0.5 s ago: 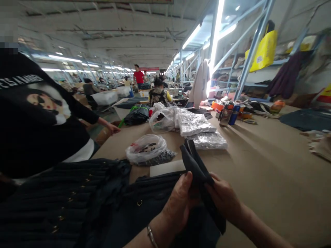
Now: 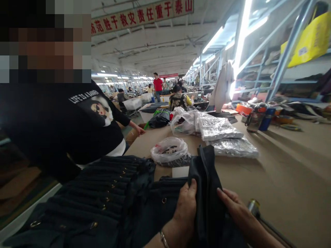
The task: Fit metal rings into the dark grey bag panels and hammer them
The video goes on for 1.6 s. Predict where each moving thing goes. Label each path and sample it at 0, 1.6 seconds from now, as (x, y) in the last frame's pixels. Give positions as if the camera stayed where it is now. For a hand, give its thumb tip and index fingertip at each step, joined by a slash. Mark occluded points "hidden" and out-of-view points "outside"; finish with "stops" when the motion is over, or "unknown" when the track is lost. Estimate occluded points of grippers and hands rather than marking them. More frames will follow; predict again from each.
dark grey bag panel: (206, 192) (215, 221)
left hand: (197, 178)/(202, 181) (200, 224)/(209, 217)
right hand: (218, 192)/(212, 193) (227, 196)/(220, 184)

